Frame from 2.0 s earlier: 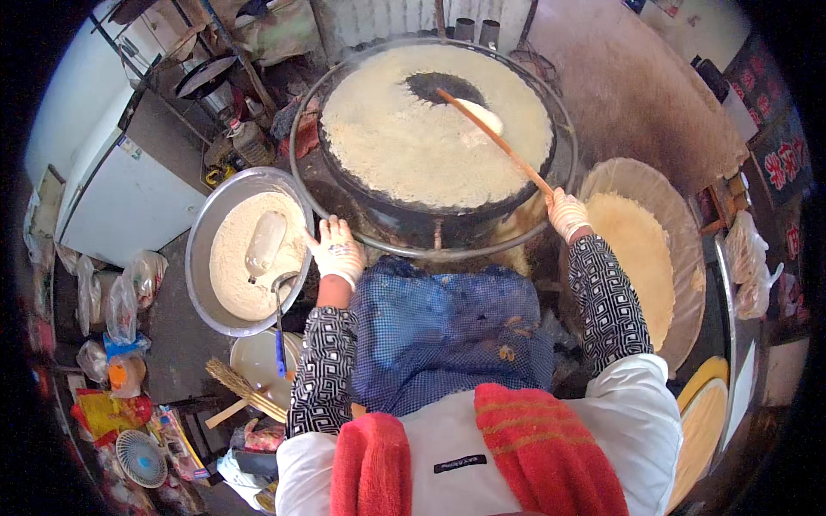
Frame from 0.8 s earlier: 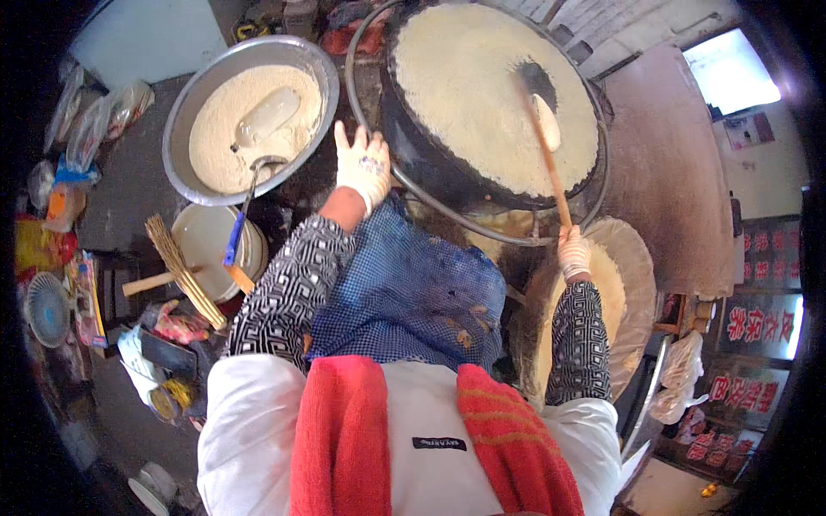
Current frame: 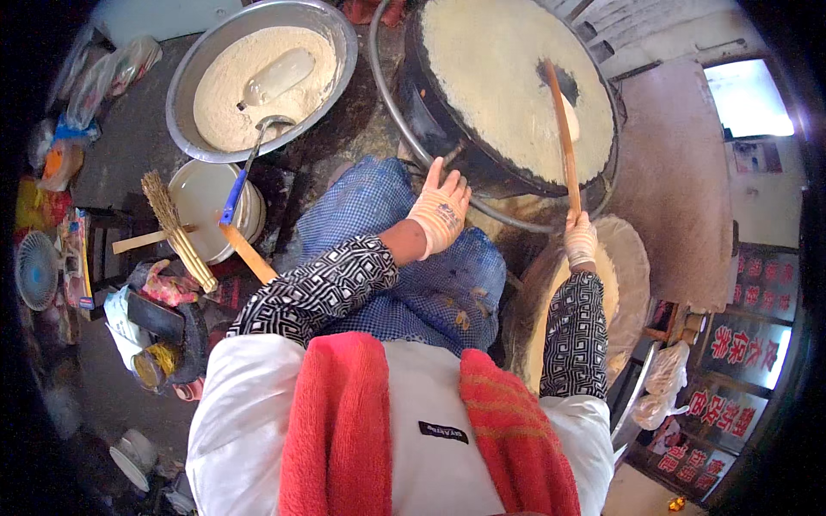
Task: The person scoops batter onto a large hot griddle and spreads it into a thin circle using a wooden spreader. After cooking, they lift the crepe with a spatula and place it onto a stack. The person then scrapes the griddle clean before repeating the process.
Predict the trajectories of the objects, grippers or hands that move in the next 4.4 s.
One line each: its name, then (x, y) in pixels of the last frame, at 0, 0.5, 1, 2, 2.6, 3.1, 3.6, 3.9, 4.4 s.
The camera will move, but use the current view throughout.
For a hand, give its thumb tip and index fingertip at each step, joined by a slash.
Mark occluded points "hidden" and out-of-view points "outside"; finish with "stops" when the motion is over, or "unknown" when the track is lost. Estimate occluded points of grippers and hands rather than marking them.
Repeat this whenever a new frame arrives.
round rotating griddle with ring rail: (510, 93) (508, 94) (511, 67) (490, 77) (487, 79) (524, 79) stops
short narrow wooden spreader: (565, 142) (557, 140) (538, 120) (526, 120) (514, 180) (515, 142) (505, 121) (514, 162) (490, 127)
metal ladle with blue handle: (249, 165) (249, 165) (249, 165) (249, 165) (249, 165) (249, 165) (235, 150) (226, 157) (215, 109)
left hand: (455, 216)/(462, 185) (399, 153)/(400, 120) (374, 106)/(378, 76) (323, 94)/(322, 94) (326, 82)/(325, 83) (438, 279)/(458, 242) (258, 182)/(243, 149) (213, 205)/(211, 172) (221, 176)/(206, 141)
right hand: (568, 214)/(573, 221) (563, 212)/(569, 219) (543, 193)/(549, 198) (539, 195)/(537, 207) (494, 245)/(492, 230) (499, 191)/(498, 179) (486, 168)/(480, 154) (482, 201)/(486, 190) (468, 177)/(468, 163)

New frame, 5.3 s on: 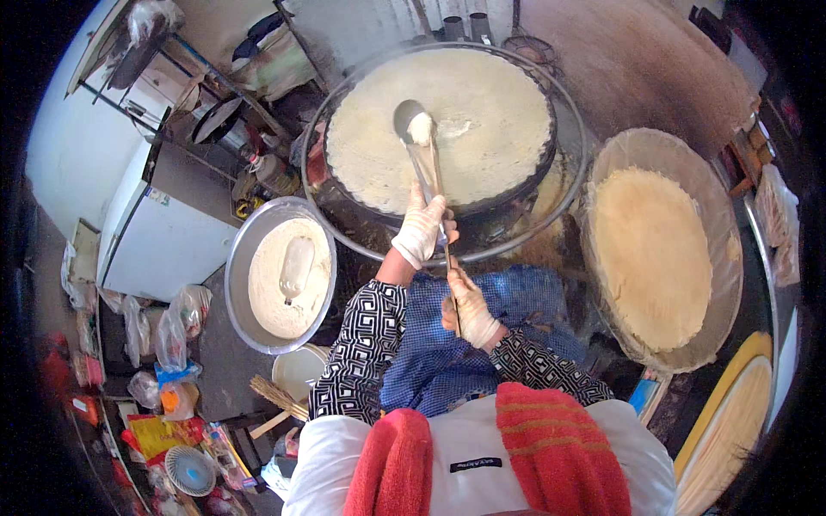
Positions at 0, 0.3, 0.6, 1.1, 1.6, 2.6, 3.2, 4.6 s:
round rotating griddle with ring rail: (439, 134) (439, 134) (439, 134) (439, 134) (439, 134) (434, 142) (438, 141) (417, 151)
short narrow wooden spreader: (444, 232) (496, 205) (481, 210) (515, 127) (356, 200) (514, 150) (417, 170) (431, 162)
metal ladle with blue handle: (422, 174) (371, 199) (310, 279) (319, 323) (309, 318) stops
left hand: (442, 196)/(433, 183) (372, 223)/(385, 222) (317, 303)/(321, 299) (330, 331)/(319, 323) (337, 262)/(331, 239) (414, 275)/(414, 249) (433, 273)/(428, 260) (488, 284)/(480, 260)
right hand: (451, 273)/(447, 262) (511, 245)/(508, 232) (548, 243)/(535, 240) (562, 172)/(561, 155) (419, 238)/(415, 226) (534, 205)/(529, 195) (467, 235)/(464, 219) (507, 216)/(502, 192)

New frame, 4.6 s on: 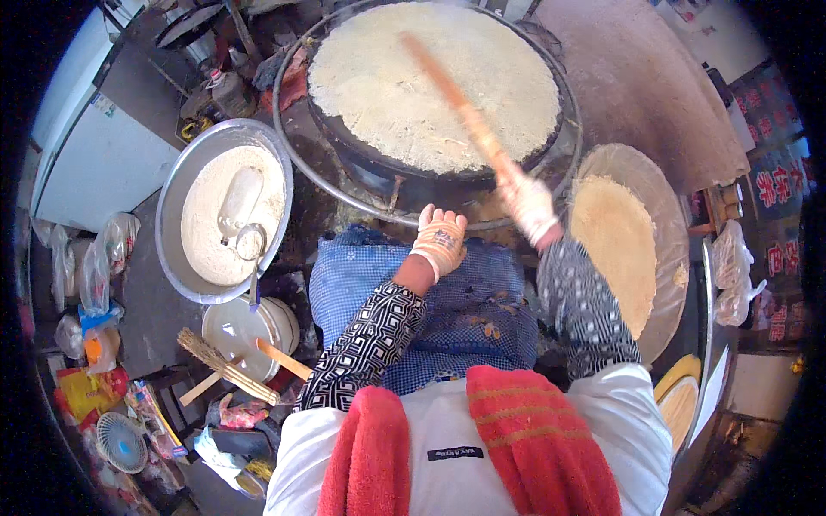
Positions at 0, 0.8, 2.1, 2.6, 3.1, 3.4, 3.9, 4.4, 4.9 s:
round rotating griddle with ring rail: (432, 93) (430, 89) (441, 98) (430, 105) (457, 101) stops
short narrow wooden spreader: (462, 110) (447, 137) (561, 84) (435, 220) (328, 434) (280, 395) (280, 395) hidden hidden
long wide wooden spreader: (285, 360) (285, 360) (285, 360) (285, 360) (285, 360) (285, 360) (343, 392) (409, 189) (478, 197)
left hand: (463, 248)/(459, 221) (336, 195)/(335, 181) (311, 191)/(310, 187) (392, 218)/(386, 218) (517, 332)/(513, 317) (519, 341)/(512, 328) (508, 339)/(502, 326) (449, 262)/(442, 204) (465, 193)/(476, 136)
right hand: (498, 183)/(497, 157) (482, 214)/(480, 196) (570, 134)/(573, 125) (484, 286)/(481, 247) (426, 334)/(421, 342) (373, 381)/(361, 378) (525, 371)/(509, 386) (480, 334)/(488, 296) (489, 316)/(489, 287)

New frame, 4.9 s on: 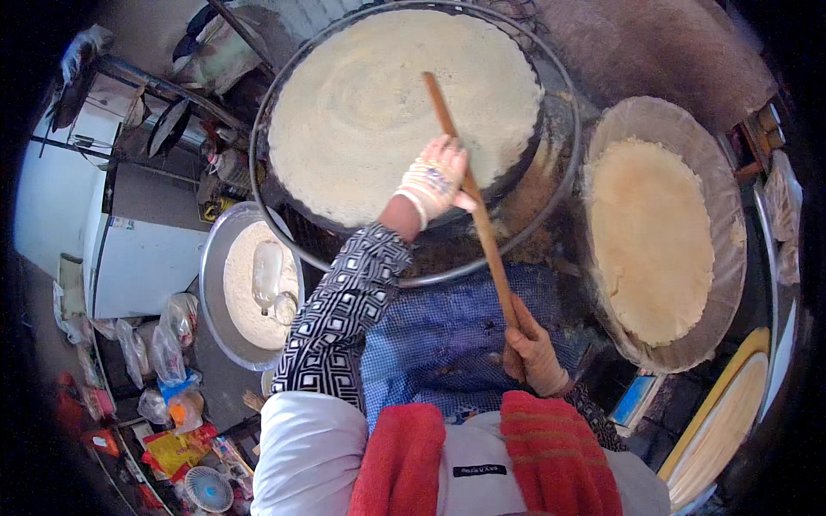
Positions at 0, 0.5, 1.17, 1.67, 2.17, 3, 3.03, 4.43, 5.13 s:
long wide wooden spreader: (478, 213) (336, 245) (496, 180) (361, 260) (491, 197) (471, 210) (467, 208) (402, 212) (454, 207)
left hand: (468, 210)/(462, 149) (321, 240)/(296, 204) (478, 162)/(466, 126) (348, 252)/(323, 215) (483, 190)/(470, 141) (460, 182)/(459, 130) (455, 179)/(453, 129) (423, 267)/(403, 233) (445, 186)/(431, 144)
right hand: (507, 333)/(510, 301) (405, 309)/(398, 276) (534, 271)/(526, 249) (436, 325)/(432, 290) (541, 304)/(540, 277) (488, 315)/(496, 284) (488, 314)/(493, 283) (483, 316)/(484, 286) (506, 302)/(498, 281)

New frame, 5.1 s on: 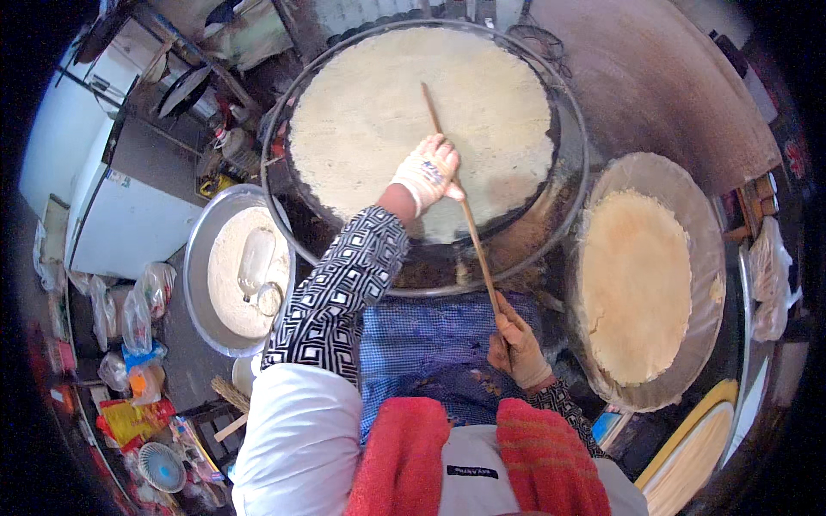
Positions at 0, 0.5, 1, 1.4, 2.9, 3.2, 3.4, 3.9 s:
long wide wooden spreader: (467, 217) (367, 245) (526, 257) (386, 226) (475, 248) (405, 232) (440, 226) (470, 194)
left hand: (458, 198)/(453, 155) (356, 235)/(335, 190) (521, 257)/(530, 206) (375, 217)/(354, 176) (464, 254)/(463, 197) (394, 232)/(376, 183) (439, 241)/(425, 177) (455, 175)/(448, 136)
right hand: (501, 317)/(493, 298) (436, 324)/(437, 294) (521, 371)/(530, 350) (451, 312)/(450, 287) (511, 351)/(508, 332) (462, 323)/(458, 298) (489, 336)/(498, 306) (502, 272)/(496, 256)

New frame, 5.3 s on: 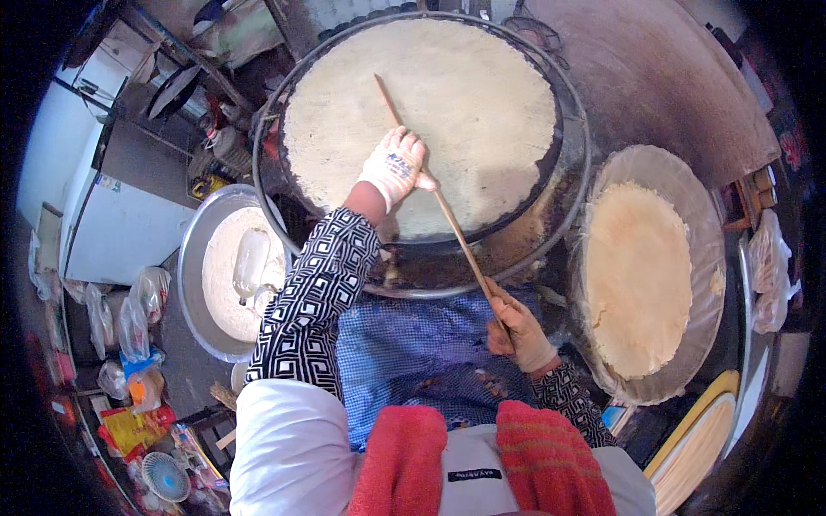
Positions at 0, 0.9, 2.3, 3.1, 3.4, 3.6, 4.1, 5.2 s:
round rotating griddle with ring rail: (419, 134) (419, 134) (419, 134) (419, 134) (419, 134) (419, 134) (419, 134) (428, 113)
long wide wooden spreader: (443, 206) (462, 217) (363, 372) hidden hidden hidden (291, 388) hidden
blue flat scraper: (612, 417) (612, 417) (612, 417) (612, 417) (607, 362) (606, 362) (557, 231) (412, 187)
left hand: (429, 182)/(418, 147) (457, 202)/(458, 152) (531, 330)/(527, 289) (360, 253)/(336, 231) (352, 257)/(329, 232) (363, 261)/(341, 235) (386, 271)/(360, 248) (293, 188)/(295, 180)
right hand: (498, 301)/(483, 284) (472, 320)/(472, 300) (478, 362)/(453, 341) (544, 316)/(562, 303) (583, 363)/(614, 374) (589, 368)/(611, 371) (544, 273)/(543, 249) (472, 207)/(460, 194)

